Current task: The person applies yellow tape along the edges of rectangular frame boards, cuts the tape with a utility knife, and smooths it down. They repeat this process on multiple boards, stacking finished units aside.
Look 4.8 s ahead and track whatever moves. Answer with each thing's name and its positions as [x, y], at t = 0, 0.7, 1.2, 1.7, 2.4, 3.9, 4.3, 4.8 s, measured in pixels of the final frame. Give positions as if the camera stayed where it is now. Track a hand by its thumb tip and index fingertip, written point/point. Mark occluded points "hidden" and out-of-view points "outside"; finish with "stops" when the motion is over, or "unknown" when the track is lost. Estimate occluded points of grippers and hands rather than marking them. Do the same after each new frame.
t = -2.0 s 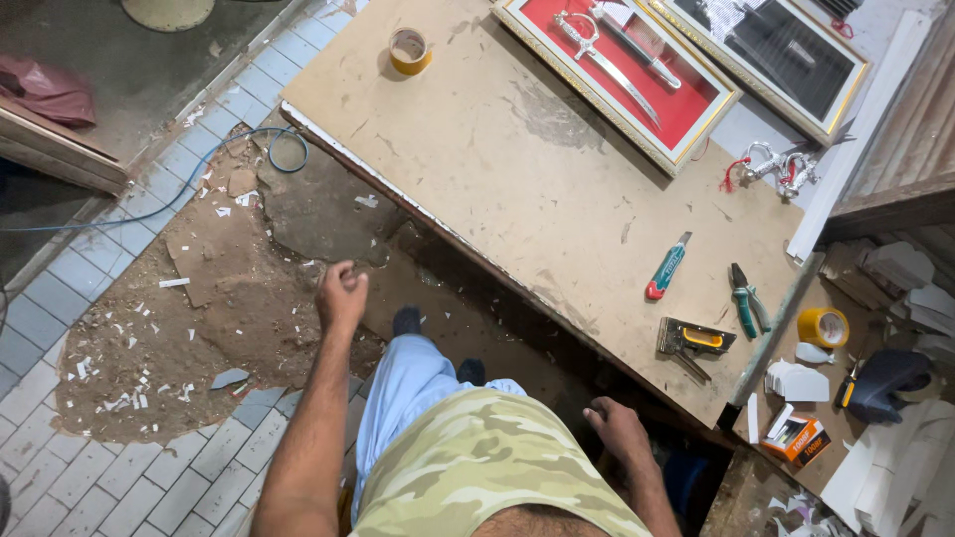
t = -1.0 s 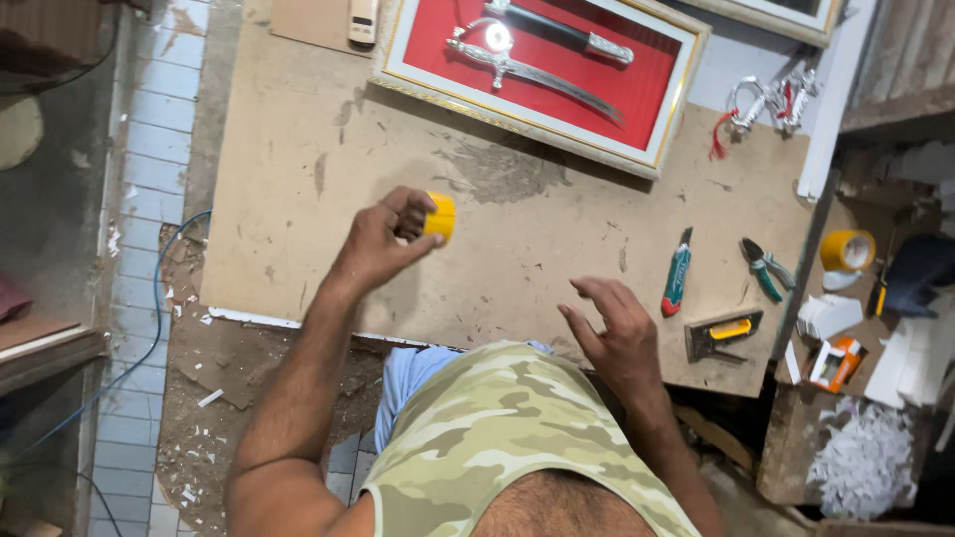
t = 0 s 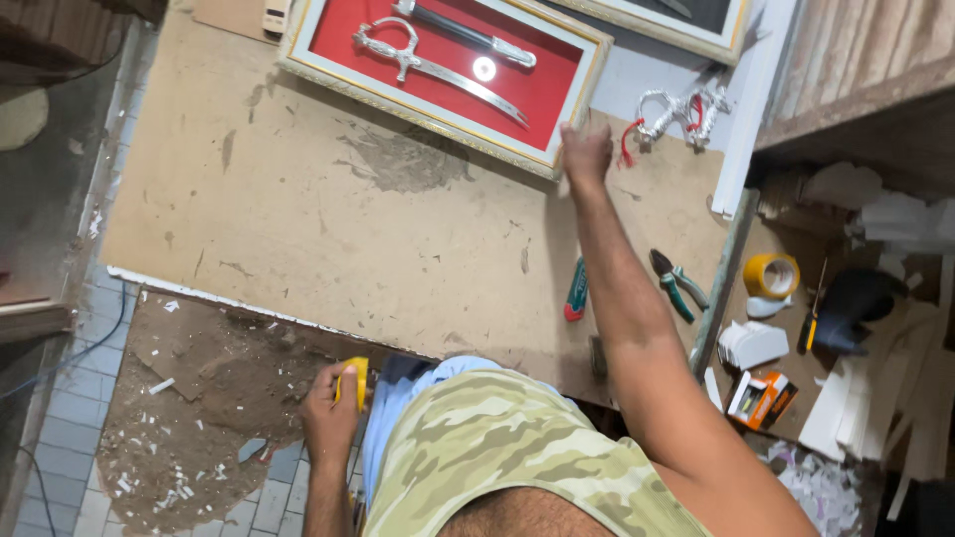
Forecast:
yellow tape roll: [352, 383] [362, 499] [373, 455] [375, 445] [377, 456] [422, 407] stops
red-lined sword display frame with brown backing: [445, 63] [390, 185] [410, 279] [358, 290] [300, 303] [381, 286] stops
left hand: [351, 370]/[353, 369] [374, 481]/[374, 487] [380, 436]/[377, 435] [385, 435]/[382, 432] [389, 439]/[385, 434] [447, 398]/[444, 396] stops
right hand: [560, 120]/[591, 118] [548, 219]/[549, 228] [487, 211]/[492, 201] unknown

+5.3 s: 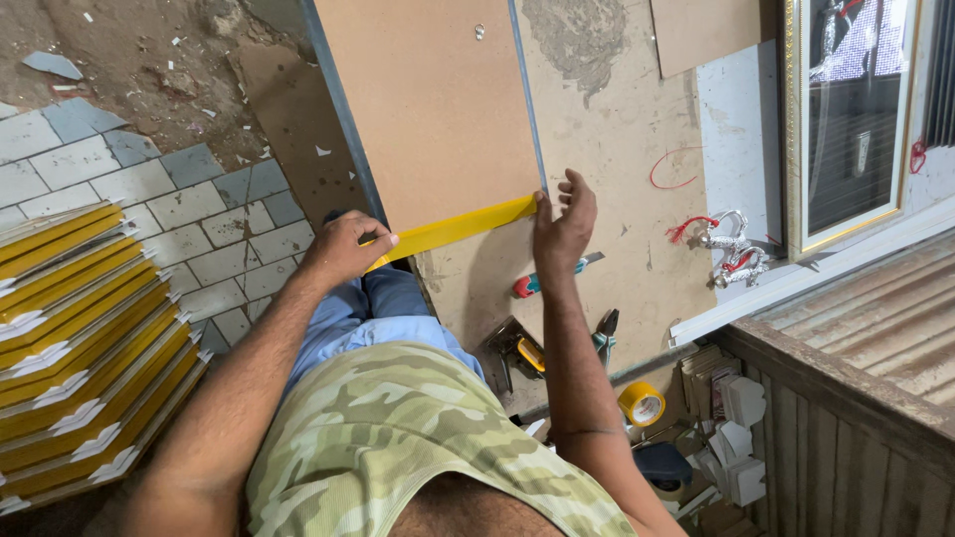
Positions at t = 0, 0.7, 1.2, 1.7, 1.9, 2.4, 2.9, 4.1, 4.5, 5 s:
yellow tape roll: [367, 248] [376, 245] [384, 247] [389, 244] [391, 245] [342, 209] [383, 168] [372, 165] [421, 118] outside
red-lined sword display frame with brown backing: [428, 84] [428, 84] [428, 84] [428, 84] [428, 84] [428, 84] [428, 84] [428, 84] [428, 84] outside
teal and red utility knife: [540, 279] [540, 279] [470, 276] [400, 273] [404, 277] [578, 288] [597, 270] [597, 270] [659, 190] [684, 147]
left hand: [393, 240]/[384, 240] [401, 237]/[394, 235] [403, 239]/[396, 235] [401, 237]/[400, 231] [402, 235]/[401, 231] [369, 222]/[348, 190] [430, 239]/[417, 184] [405, 228]/[410, 174] [451, 179]/[464, 120] outside
right hand: [533, 197]/[557, 176] [593, 241]/[641, 241] [478, 273]/[481, 268] [407, 273]/[427, 275] [409, 281]/[429, 288] [562, 272]/[595, 272] [440, 232]/[424, 198] [679, 165]/[695, 140] [622, 194]/[652, 185] [520, 163]/[544, 172]

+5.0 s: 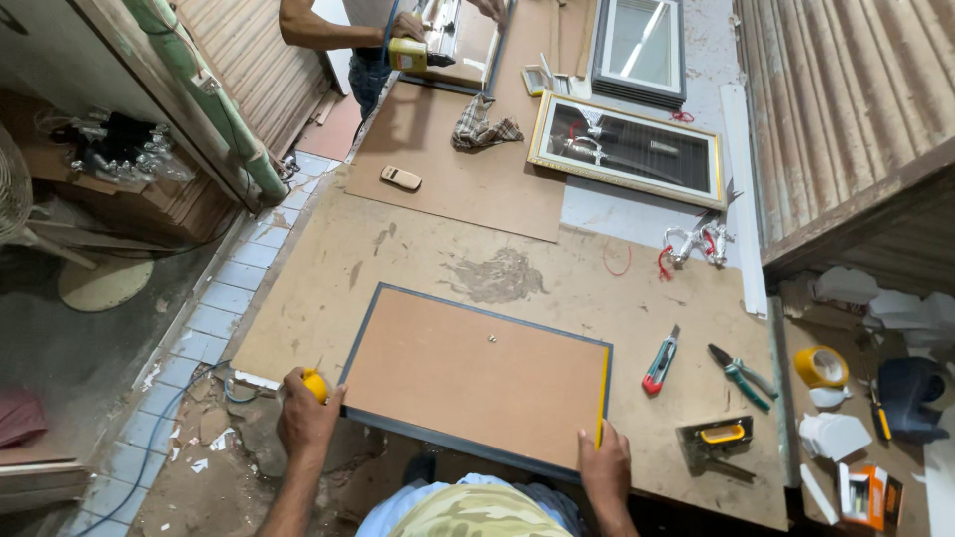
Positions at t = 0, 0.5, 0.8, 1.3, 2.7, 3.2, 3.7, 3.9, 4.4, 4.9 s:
yellow tape roll: [310, 386] [320, 392] [369, 389] [412, 410] [322, 451] [325, 450] [333, 444] [331, 447] [327, 439] [320, 449]
left hand: [347, 390]/[307, 375] [346, 390]/[319, 375] [376, 394]/[381, 373] [416, 425]/[433, 372] [344, 455]/[339, 451] [347, 451]/[342, 450] [350, 446]/[343, 446] [349, 448]/[344, 446] [346, 440]/[341, 439] [347, 444]/[335, 446]
right hand: [585, 432]/[601, 422] [584, 443]/[603, 441] [457, 402]/[472, 380] [435, 413]/[443, 402] [608, 492]/[609, 495] [612, 489]/[615, 491] [580, 471]/[599, 458] [408, 469]/[418, 433] [491, 490]/[521, 449] [633, 404]/[652, 402]

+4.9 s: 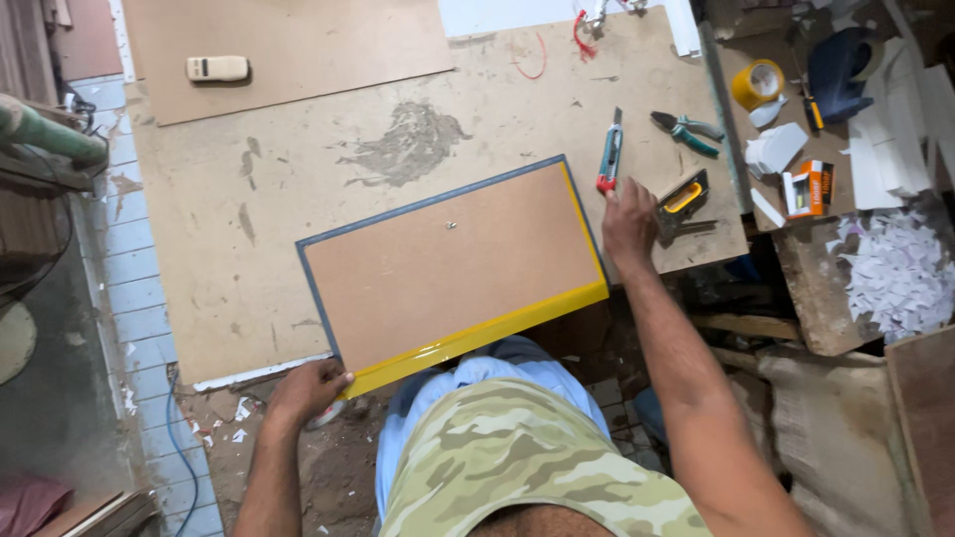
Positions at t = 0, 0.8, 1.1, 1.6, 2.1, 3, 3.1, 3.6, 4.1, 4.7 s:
yellow tape roll: [325, 400] [347, 411] [346, 400] [348, 392] [346, 365] [353, 320] [353, 308] [371, 301] [364, 297] [358, 309]
red-lined sword display frame with brown backing: [458, 272] [458, 272] [458, 272] [458, 272] [458, 272] [458, 272] [458, 272] [458, 272] [458, 272] [486, 237]
teal and red utility knife: [610, 154] [431, 347] [344, 448] [334, 454] [406, 293] [451, 228] stops
left hand: [349, 381]/[338, 386] [370, 387]/[363, 391] [359, 387]/[355, 383] [358, 383]/[358, 376] [362, 369]/[342, 344] [393, 345]/[375, 314] [389, 336]/[379, 310] [403, 319]/[394, 294] [416, 319]/[386, 289] [387, 324]/[381, 304]
right hand: [606, 198]/[622, 185] [446, 346]/[445, 296] [380, 436]/[363, 386] [370, 450]/[358, 399] [424, 319]/[418, 286] [586, 269]/[557, 263] [618, 252]/[598, 239] [518, 278]/[498, 271] [480, 297]/[458, 284] [628, 250]/[627, 223]

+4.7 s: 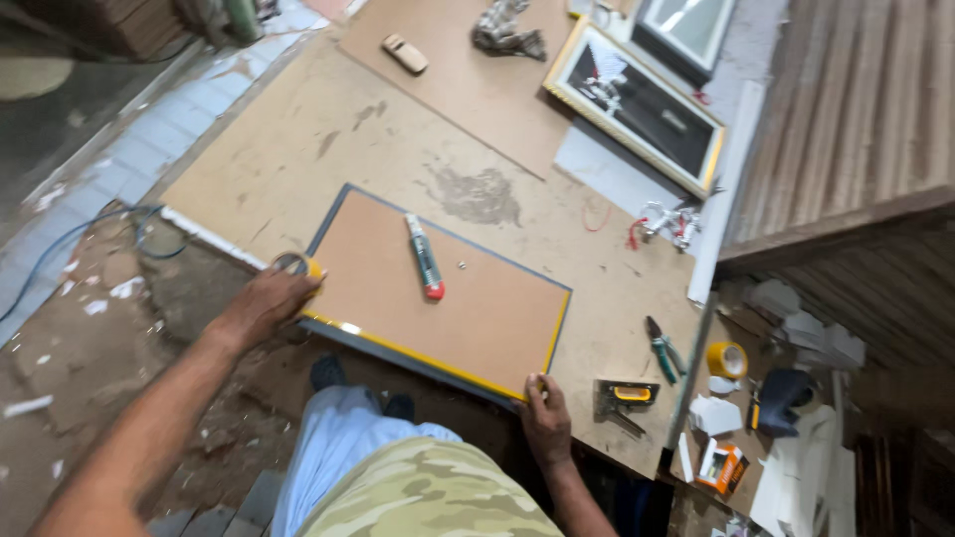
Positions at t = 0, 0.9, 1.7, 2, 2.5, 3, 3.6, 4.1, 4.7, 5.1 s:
yellow tape roll: [298, 272] [289, 298] [289, 333] [306, 332] [297, 369] stops
red-lined sword display frame with brown backing: [434, 297] [426, 336] stops
teal and red utility knife: [425, 258] [425, 258] [425, 258] [425, 258] [425, 258] [425, 258] [425, 258] [425, 258] [378, 322] [312, 361]
left hand: [306, 301]/[318, 283] [301, 329]/[296, 291] [303, 329]/[287, 312] [322, 335]/[302, 306] [318, 362]/[306, 361] [309, 354]/[307, 361] [312, 352]/[313, 360] stops
right hand: [518, 401]/[531, 377] [326, 337]/[310, 306] [315, 321]/[316, 313] [334, 309]/[345, 306] [381, 238]/[388, 239] [379, 235]/[388, 236] [377, 235]/[387, 236] [316, 337]/[323, 281] [394, 318]/[404, 306] [348, 370]/[346, 350]

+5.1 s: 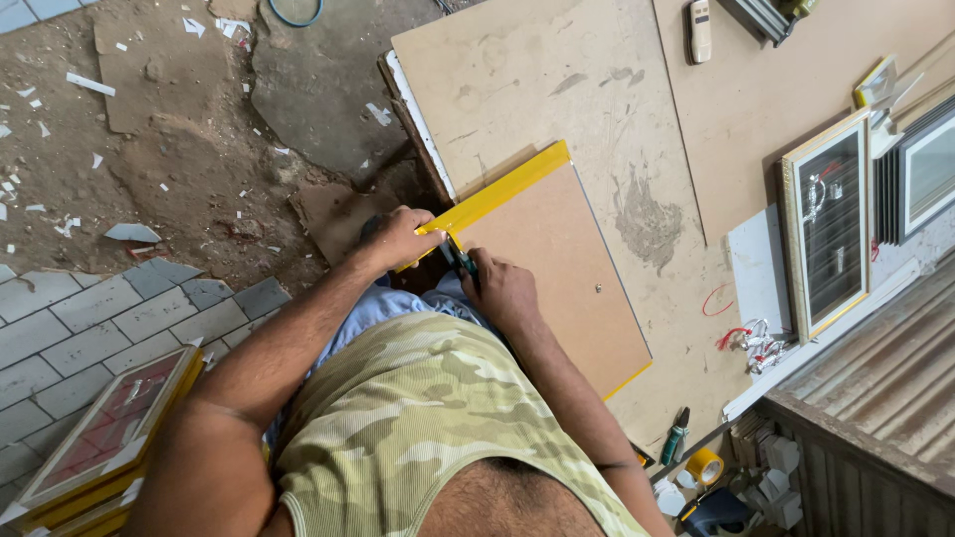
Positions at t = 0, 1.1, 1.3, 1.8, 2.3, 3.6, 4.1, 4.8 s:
yellow tape roll: [419, 239] [410, 227] [415, 231] [411, 234] [422, 232] [497, 90] [567, 229] [588, 297]
red-lined sword display frame with brown backing: [546, 283] [546, 283] [546, 283] [546, 283] [546, 283] [520, 264] [460, 262] [460, 262]
teal and red utility knife: [463, 263] [570, 280] stops
left hand: [444, 234]/[434, 239] [444, 247]/[423, 223] [451, 253]/[435, 228] [450, 248]/[427, 229] [457, 241]/[434, 226] [513, 123]/[503, 84] [576, 236]/[568, 231] [590, 316]/[594, 293]
right hand: [466, 275]/[472, 254] [484, 261]/[472, 237] [464, 255]/[450, 234] [517, 213]/[507, 197] [534, 198]/[531, 183] [520, 276]/[550, 256] [573, 291]/[585, 282] [603, 330]/[600, 332]

